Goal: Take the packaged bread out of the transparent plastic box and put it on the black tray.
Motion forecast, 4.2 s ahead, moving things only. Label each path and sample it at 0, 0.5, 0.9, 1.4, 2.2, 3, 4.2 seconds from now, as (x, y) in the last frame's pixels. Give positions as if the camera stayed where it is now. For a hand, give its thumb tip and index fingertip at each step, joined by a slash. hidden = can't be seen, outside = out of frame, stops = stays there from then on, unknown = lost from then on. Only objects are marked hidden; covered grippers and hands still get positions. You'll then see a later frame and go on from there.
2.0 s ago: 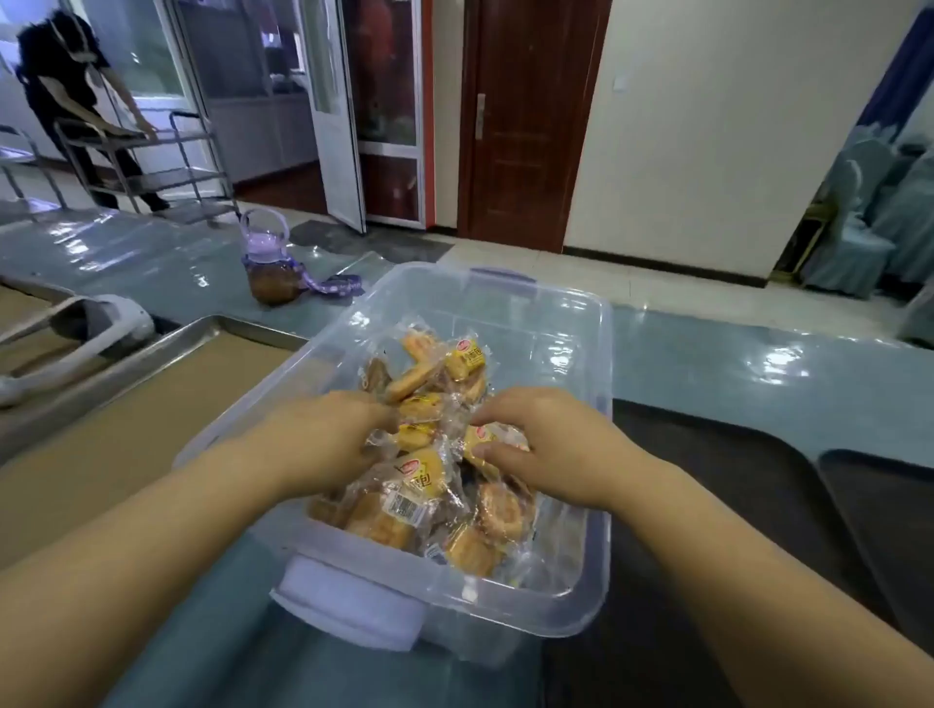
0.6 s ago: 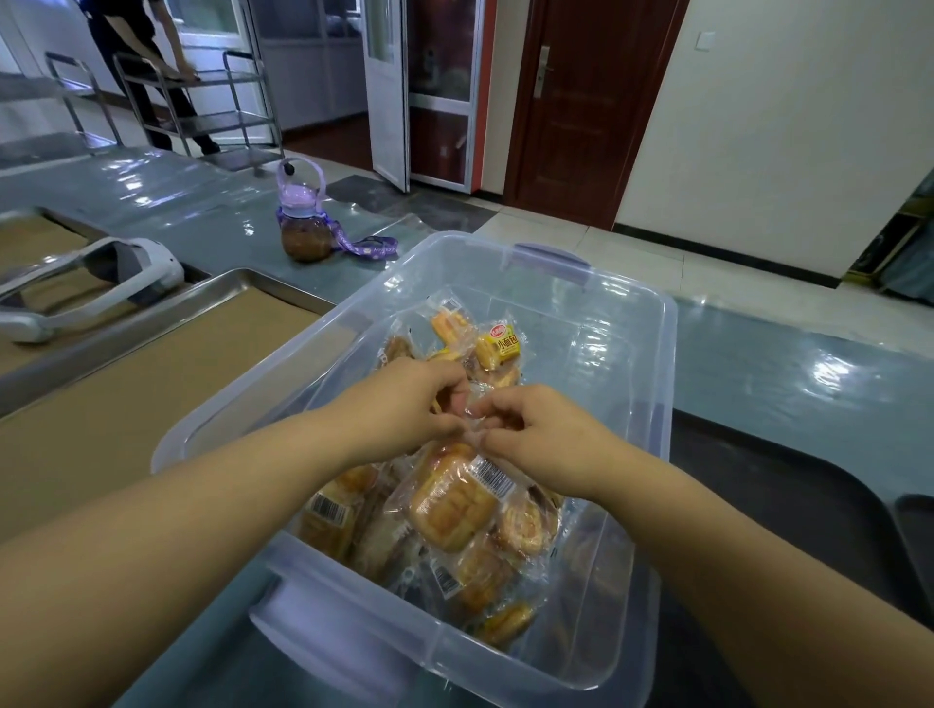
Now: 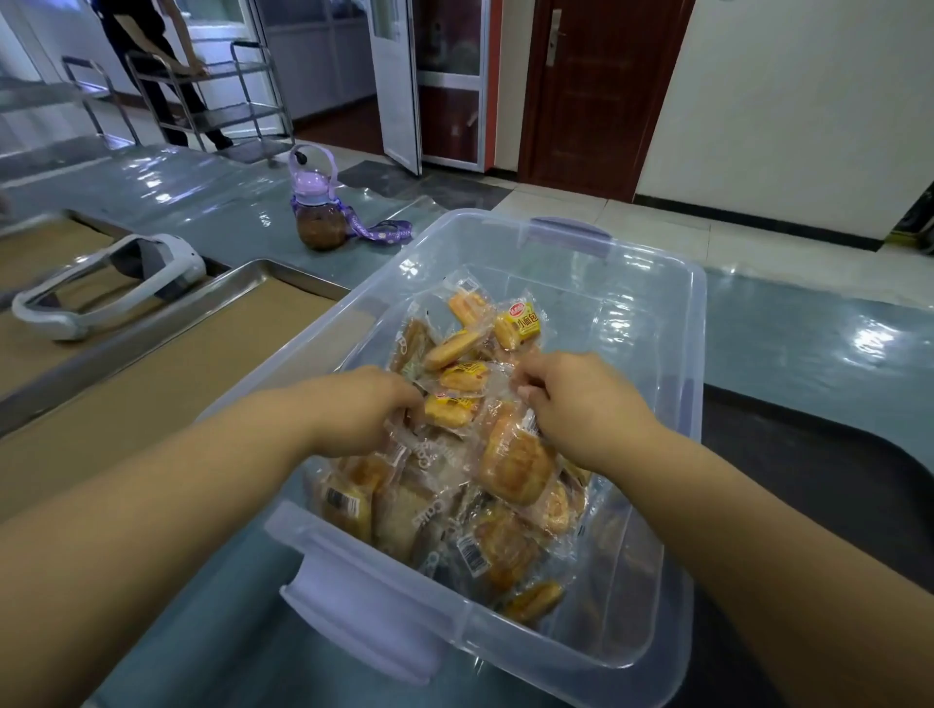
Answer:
clear-wrapped golden bread roll: (514, 455) (544, 438) (543, 437) (569, 369) outside outside outside
bunch of clear-wrapped bread rolls: hidden (411, 462) (434, 452) (465, 379) (921, 537) outside outside
left hand: (382, 439)/(420, 423) (442, 405)/(456, 406) (474, 401)/(492, 397) (474, 317)/(471, 321) outside outside outside
right hand: (526, 378)/(513, 388) (579, 382)/(558, 384) (584, 390)/(560, 383) (616, 321)/(602, 325) outside outside outside

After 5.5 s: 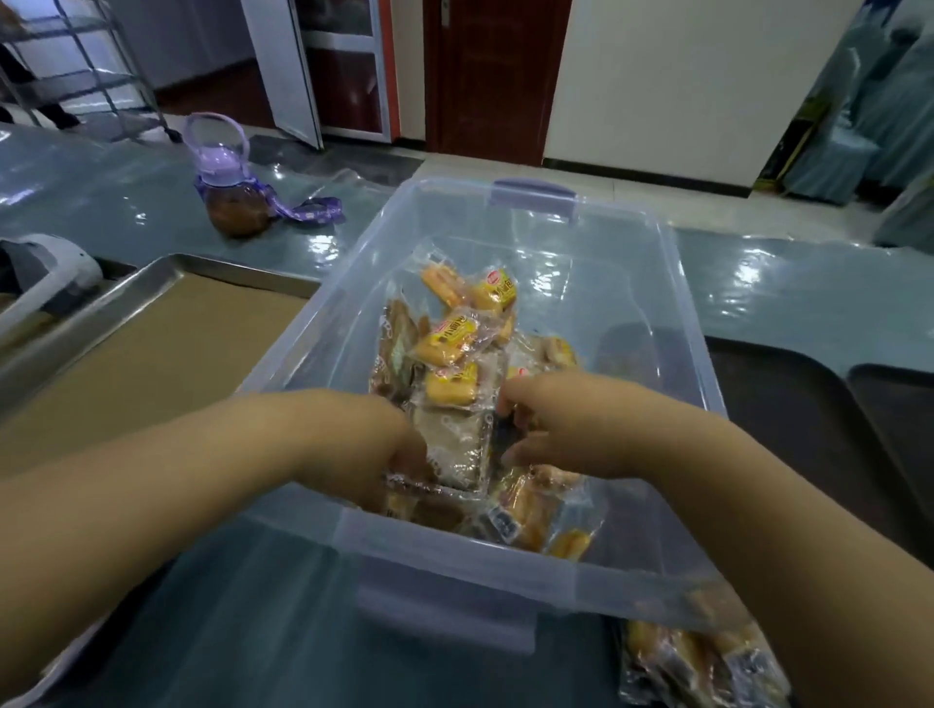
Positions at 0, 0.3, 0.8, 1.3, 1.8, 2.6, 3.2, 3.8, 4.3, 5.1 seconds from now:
bunch of wrapped bread rolls with barcodes: (518, 511) (518, 511) (518, 511) (518, 511) (533, 463) (535, 395) (553, 381) (553, 381) (553, 392) (557, 388)
bunch of wrapped bread rolls with yellow labels: hidden hidden hidden hidden hidden (464, 338) (488, 337) (494, 315) (504, 344) (519, 351)
left hand: (391, 513)/(412, 485) (406, 460)/(417, 479) (472, 403)/(484, 411) (462, 398)/(472, 405) (457, 377)/(464, 383) (481, 307)/(497, 315) (497, 337)/(501, 306) (496, 266)/(519, 265) (512, 295)/(514, 281) (520, 305)/(515, 302)
right hand: (502, 455)/(498, 415) (552, 503)/(527, 460) (592, 531)/(582, 521) (587, 522)/(594, 515) (569, 437)/(551, 435) (520, 333)/(523, 343) (557, 319)/(564, 321) (559, 324)/(568, 327) (582, 335)/(577, 340) (596, 333)/(598, 336)

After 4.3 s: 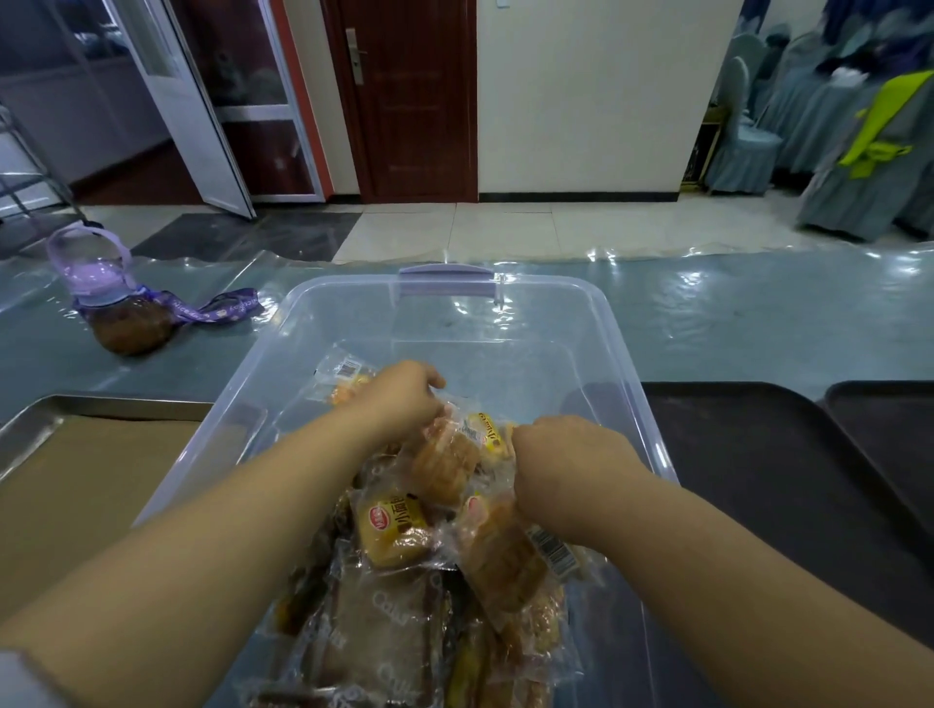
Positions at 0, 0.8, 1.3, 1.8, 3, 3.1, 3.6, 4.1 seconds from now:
bunch of wrapped bread rolls with barcodes: (504, 552) (510, 541) (534, 462) (901, 530) outside outside outside outside
bunch of wrapped bread rolls with yellow labels: (445, 460) (466, 461) (424, 415) (841, 506) outside outside outside outside
left hand: (442, 405)/(444, 381) (455, 410)/(449, 405) (415, 342)/(392, 348) (883, 388)/(813, 390) outside outside outside outside/(785, 616)
right hand: (526, 466)/(522, 470) (545, 456)/(546, 467) (558, 390)/(558, 395) outside outside outside outside outside

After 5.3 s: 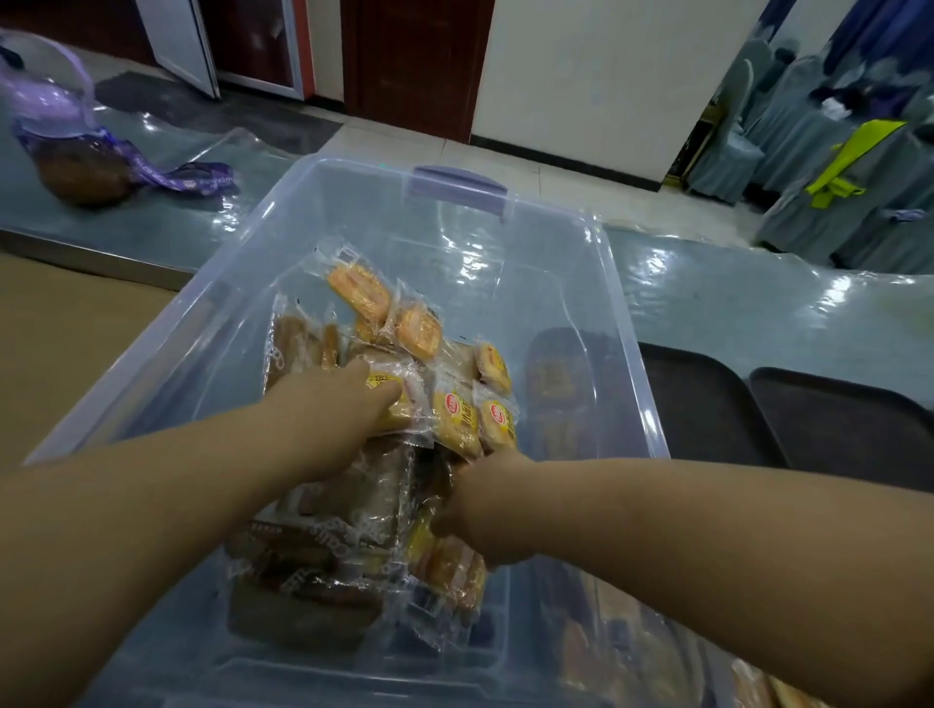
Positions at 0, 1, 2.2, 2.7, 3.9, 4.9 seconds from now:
bunch of wrapped orange bread rolls: (365, 292) (365, 292) (374, 316) (394, 335) (495, 251) (859, 630)
pair of small wrapped bread rolls: (458, 420) (458, 420) (455, 381) (461, 359) (610, 263) outside
left hand: (347, 424)/(391, 382) (364, 365)/(374, 354) (334, 278)/(347, 265) (359, 307)/(366, 290) (488, 173)/(483, 180) (930, 657)/outside
right hand: (478, 545)/(432, 518) (490, 348)/(468, 343) (460, 393)/(461, 394) (486, 356)/(487, 362) (624, 280)/(620, 291) outside

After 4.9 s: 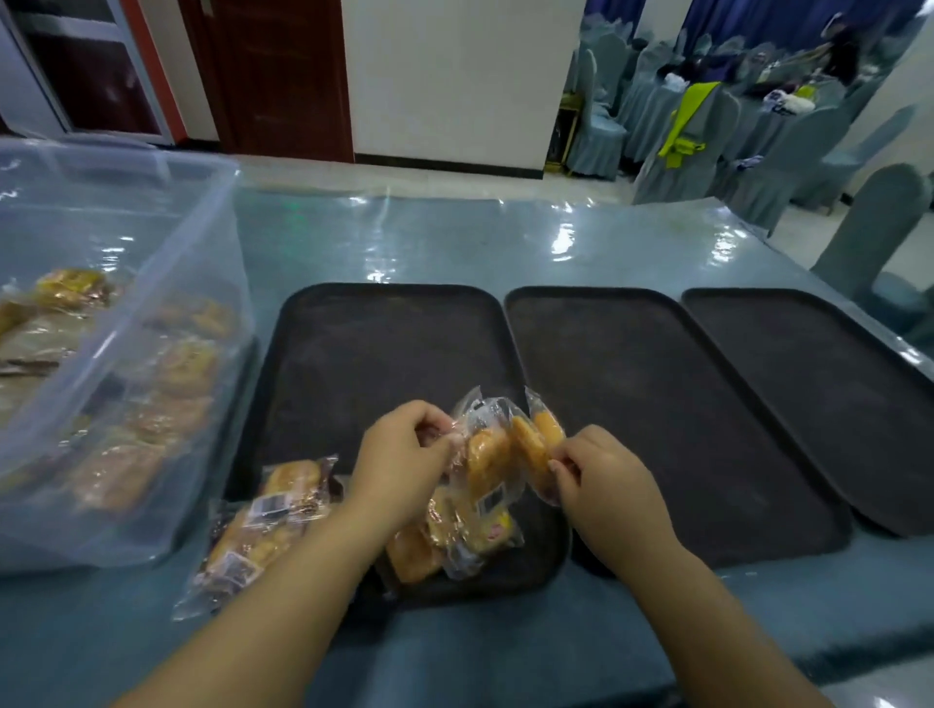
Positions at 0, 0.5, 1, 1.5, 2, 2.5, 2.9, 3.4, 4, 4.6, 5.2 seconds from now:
bunch of wrapped orange bread rolls: (486, 453) (451, 462) (445, 455) (431, 455) stops
pair of small wrapped bread rolls: (537, 442) (504, 470) stops
pair of yellow-label bread packets: (70, 289) (70, 289) (70, 289) (70, 289) (70, 289) (64, 283) (59, 278) (56, 273) (34, 292) (39, 294) (140, 322)
pair of wrapped golden bread rolls: (193, 315) (193, 315) (193, 315) (193, 315) (193, 315) (193, 315) (161, 306) (164, 288) (205, 323) (203, 316) (161, 271)
left hand: (455, 436)/(456, 433) (430, 440)/(428, 427) (420, 431)/(407, 412) (292, 298)/(283, 273) outside outside/(5, 262) (17, 290)/(49, 270) (13, 268)/(36, 270) outside/(25, 265) (10, 265)/(38, 265) (127, 364)/(157, 349)
right hand: (553, 460)/(553, 465) (515, 501)/(508, 491) (501, 469)/(500, 453) (344, 324)/(345, 301) outside/(20, 183) (80, 275)/(111, 267) (83, 290)/(121, 280) (121, 250)/(124, 251) (180, 299)/(185, 311) (171, 288)/(168, 289) (136, 247)/(150, 249)

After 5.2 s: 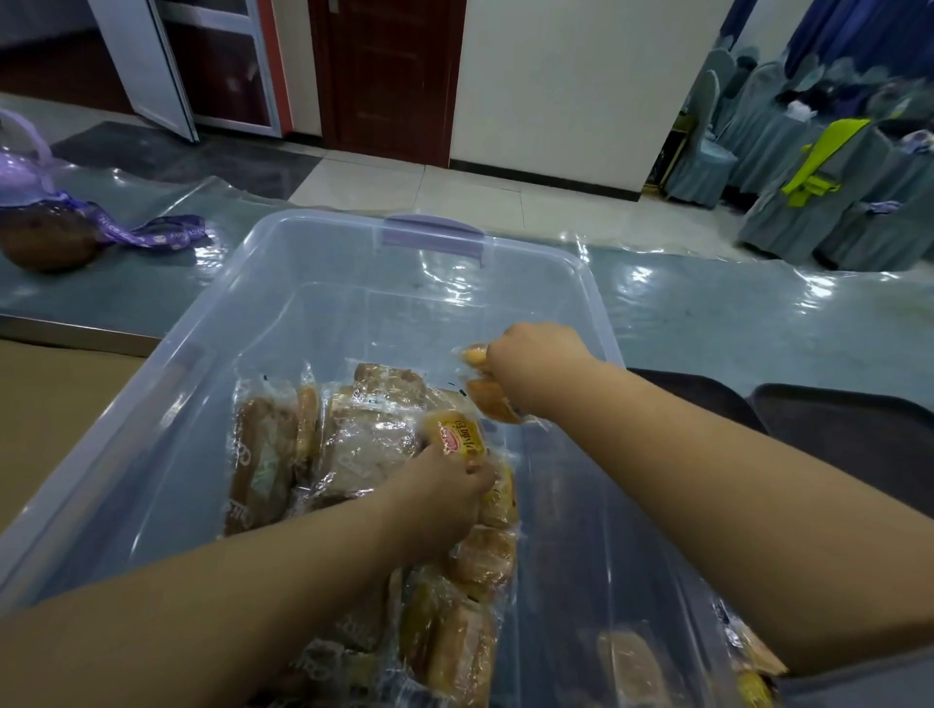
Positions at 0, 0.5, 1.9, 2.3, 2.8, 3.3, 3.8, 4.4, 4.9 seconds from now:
pair of yellow-label bread packets: (457, 441) (462, 442) outside (745, 621) (676, 617) (731, 657) outside hidden hidden
pair of wrapped golden bread rolls: (492, 387) (487, 372) outside (877, 600) (769, 608) (836, 665) outside hidden hidden
left hand: (465, 507)/(478, 479) (465, 489)/(473, 459) outside/(889, 526) (740, 617)/(724, 601) (691, 671)/(699, 630) (711, 662)/(721, 613) (893, 587)/(843, 511) (356, 511)/(358, 482) (338, 541)/(356, 522)
right hand: (505, 375)/(505, 371) (505, 359)/(497, 348) outside (894, 597)/(883, 584) (771, 626)/(746, 577) (807, 663)/(768, 596) (853, 553)/(813, 491) (458, 508)/(443, 455) (457, 530)/(460, 507)

